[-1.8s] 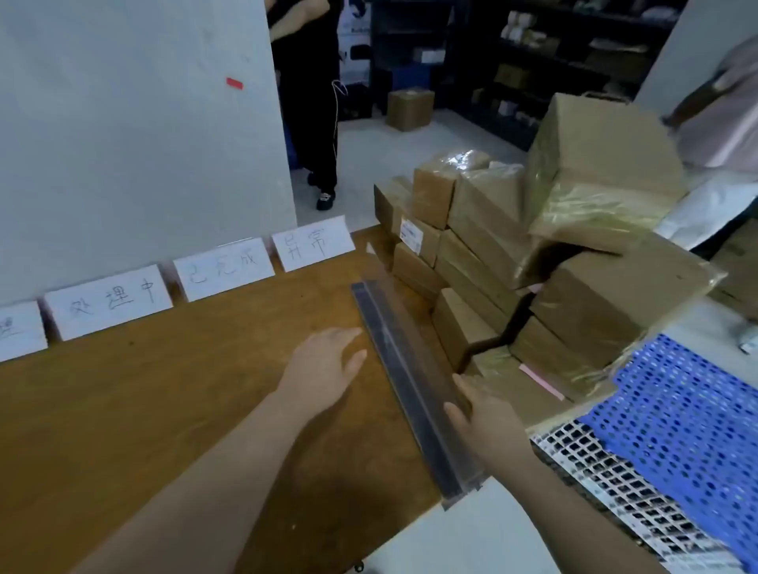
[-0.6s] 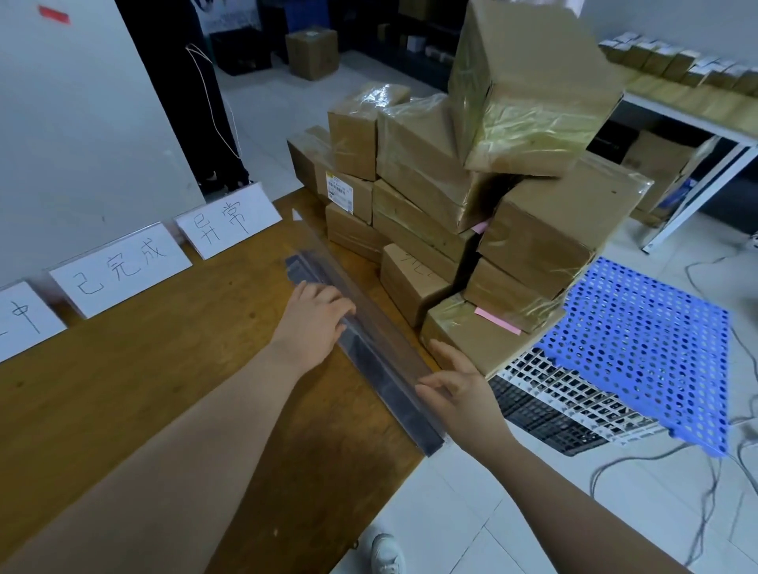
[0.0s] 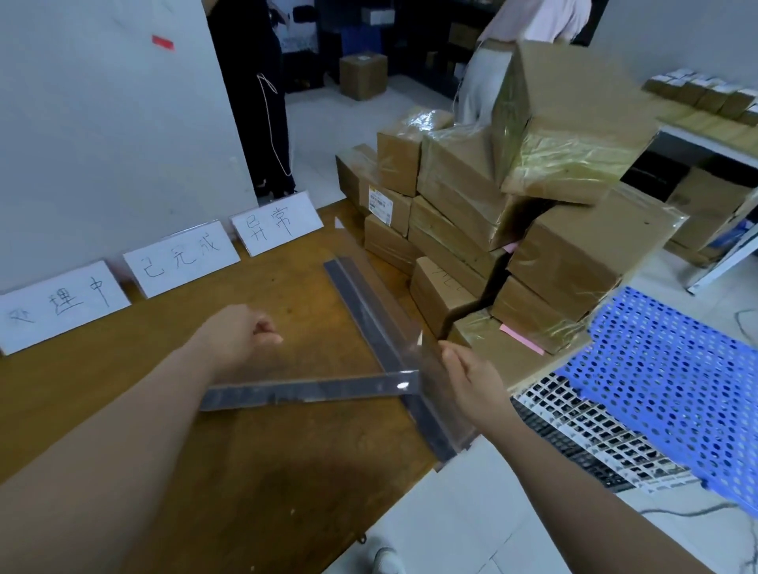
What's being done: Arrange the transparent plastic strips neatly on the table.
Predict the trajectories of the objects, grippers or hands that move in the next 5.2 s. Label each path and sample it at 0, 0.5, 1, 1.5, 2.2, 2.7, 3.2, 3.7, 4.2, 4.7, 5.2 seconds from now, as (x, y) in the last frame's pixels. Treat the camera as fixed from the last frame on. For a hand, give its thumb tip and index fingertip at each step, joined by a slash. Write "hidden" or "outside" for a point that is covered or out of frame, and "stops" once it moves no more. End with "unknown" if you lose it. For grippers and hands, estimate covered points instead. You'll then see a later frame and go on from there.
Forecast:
clear plastic strip with dark band: (306, 379) (257, 418) (269, 425) (214, 452) outside outside outside outside outside outside outside
clear plastic strip with dark band: (386, 349) (386, 349) (393, 359) (319, 365) (123, 499) (116, 496) (124, 492) (25, 534) (3, 534) (11, 528) (21, 510)
left hand: (280, 339)/(275, 339) (251, 350)/(239, 367) (258, 360)/(246, 377) (182, 387)/(170, 408) outside outside outside outside outside outside outside
right hand: (444, 353)/(436, 345) (441, 379)/(428, 330) (425, 363)/(431, 371) (366, 372)/(376, 383) (163, 504)/(174, 526) (121, 536)/(145, 520) (118, 519)/(111, 503) outside outside outside outside

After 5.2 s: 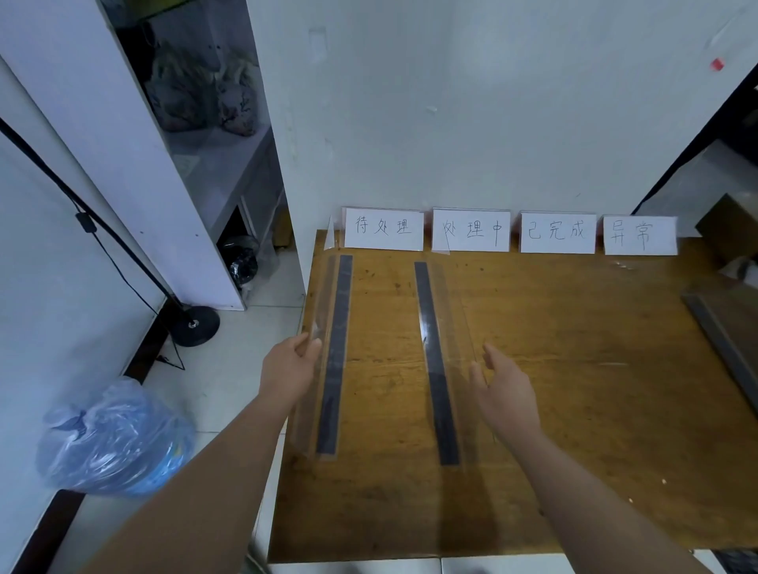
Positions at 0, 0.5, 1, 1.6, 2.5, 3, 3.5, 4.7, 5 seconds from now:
clear plastic strip with dark band: (330, 350) (329, 344) (332, 340) (339, 333) (350, 327) stops
left hand: (315, 337)/(310, 330) (310, 312)/(319, 334) (313, 308)/(323, 330) (321, 301)/(325, 329) (326, 320)/(319, 313) (413, 374)/(412, 345) (443, 382)/(442, 355) stops
right hand: (472, 364)/(487, 342) (370, 374)/(363, 357) (350, 365)/(340, 353) (355, 358)/(345, 343) (422, 323)/(426, 291) (472, 349)/(468, 339) (476, 339)/(477, 328) (469, 332)/(462, 337) (467, 332)/(463, 331)

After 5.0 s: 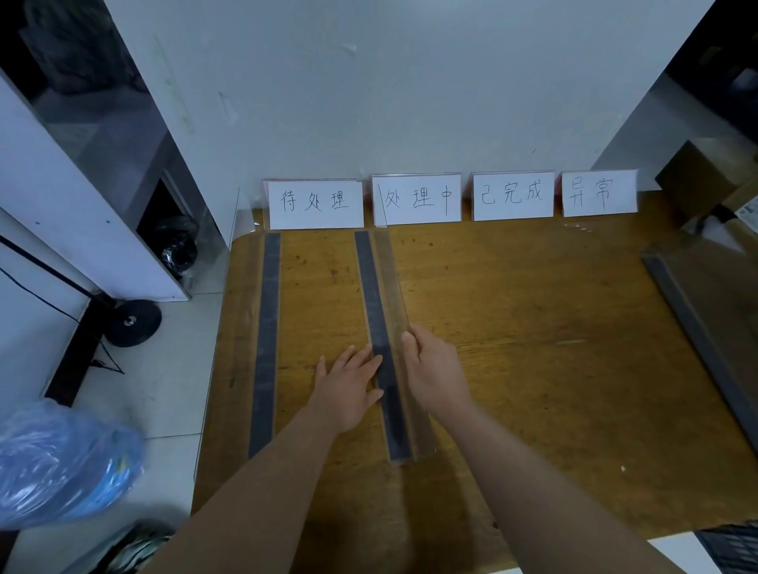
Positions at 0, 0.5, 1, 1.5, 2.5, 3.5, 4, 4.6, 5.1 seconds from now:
clear plastic strip with dark band: (706, 343) (706, 343) (706, 343) (706, 343) (730, 379) (552, 349) (507, 333) stops
left hand: (382, 384)/(380, 348) (375, 348)/(367, 315) (460, 308)/(453, 264) (737, 320)/(711, 278) (731, 399)/(703, 365) (525, 340)/(496, 306) (434, 353)/(402, 309) (420, 355)/(396, 308) (416, 351)/(393, 308)
right hand: (405, 330)/(403, 327) (416, 330)/(428, 315) (536, 345)/(542, 313) outside outside (655, 354)/(636, 338) (577, 349)/(568, 331) (561, 347)/(559, 304) (562, 345)/(560, 308)

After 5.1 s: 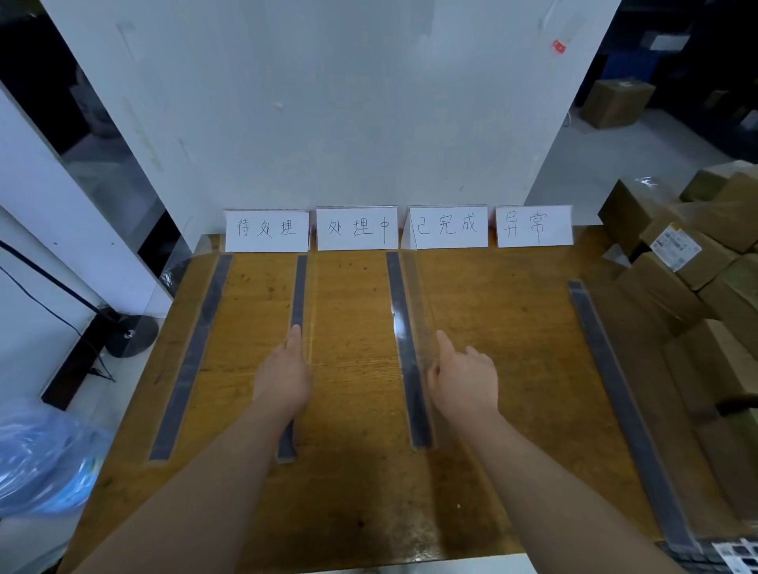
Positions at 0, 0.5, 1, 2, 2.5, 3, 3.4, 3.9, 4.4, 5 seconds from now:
clear plastic strip with dark band: (628, 400) (628, 400) (628, 400) (628, 400) (628, 400) (637, 407) (587, 387) (534, 365) (531, 355) (528, 344)
left hand: (304, 357)/(289, 319) (313, 353)/(289, 317) (316, 348)/(286, 313) (520, 330)/(496, 291) (568, 368)/(537, 333) (559, 373)/(528, 338) (519, 351)/(488, 318) (457, 349)/(436, 313) (448, 347)/(432, 309) (447, 347)/(431, 312)
right hand: (432, 357)/(437, 325) (430, 355)/(438, 332) (433, 350)/(444, 326) (660, 384)/(705, 343) (715, 425)/(720, 375) (701, 418)/(698, 422) (662, 379)/(657, 384) (588, 346)/(583, 359) (588, 358)/(585, 369) (585, 348)/(581, 357)

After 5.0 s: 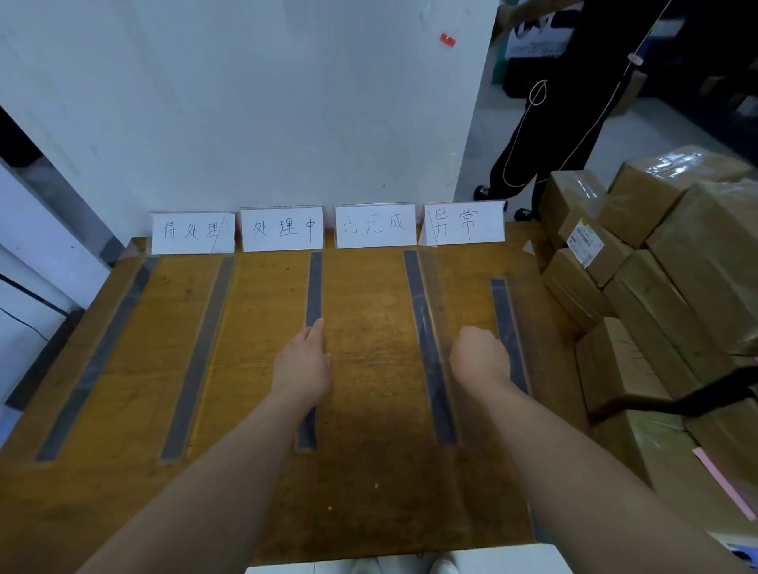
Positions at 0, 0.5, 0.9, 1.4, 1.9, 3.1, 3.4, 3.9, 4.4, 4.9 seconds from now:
clear plastic strip with dark band: (520, 373) (520, 373) (520, 373) (520, 373) (520, 373) (520, 373) (533, 398) (545, 385) (550, 384) (550, 374)
left hand: (327, 348)/(316, 313) (325, 350)/(315, 314) (327, 349)/(316, 314) (326, 347)/(315, 310) (326, 346)/(315, 309) (450, 339)/(434, 302) (477, 345)/(457, 308) (477, 357)/(458, 315) (479, 358)/(458, 319) (477, 355)/(453, 313)
right hand: (468, 348)/(459, 358) (464, 345)/(455, 355) (457, 337)/(456, 353) (455, 337)/(457, 353) (454, 337)/(456, 352) (548, 380)/(562, 357) (569, 381)/(568, 355) (577, 364)/(584, 360) (582, 367)/(579, 361) (589, 355)/(589, 364)

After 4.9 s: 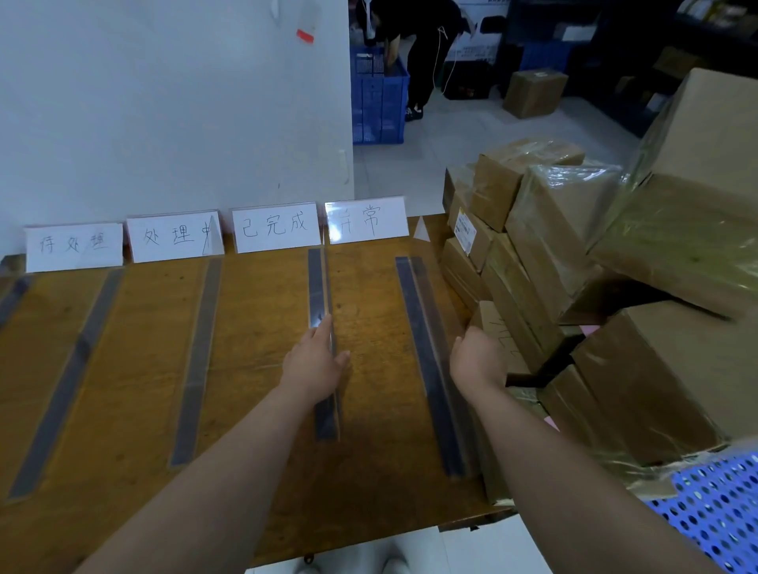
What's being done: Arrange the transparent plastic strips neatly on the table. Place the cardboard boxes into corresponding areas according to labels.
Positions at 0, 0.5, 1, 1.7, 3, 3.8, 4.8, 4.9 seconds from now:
clear plastic strip with dark band: (432, 361) (431, 351) (430, 345) (434, 329) (436, 336) stops
taped brown cardboard box: (689, 195) (689, 195) (689, 195) (689, 195) (689, 195) (689, 195) (585, 121) (521, 144)
left hand: (349, 348)/(328, 309) (347, 341)/(329, 303) (347, 334)/(330, 297) (345, 331)/(328, 293) (347, 311)/(324, 271) (507, 176)/(480, 95) (627, 125)/(508, 153) (631, 142)/(469, 175)
right hand: (462, 339)/(460, 347) (453, 331)/(452, 340) (458, 324)/(457, 319) (461, 307)/(455, 310) (455, 298)/(465, 285) (738, 161)/outside outside/(756, 49) (727, 94)/(651, 77)

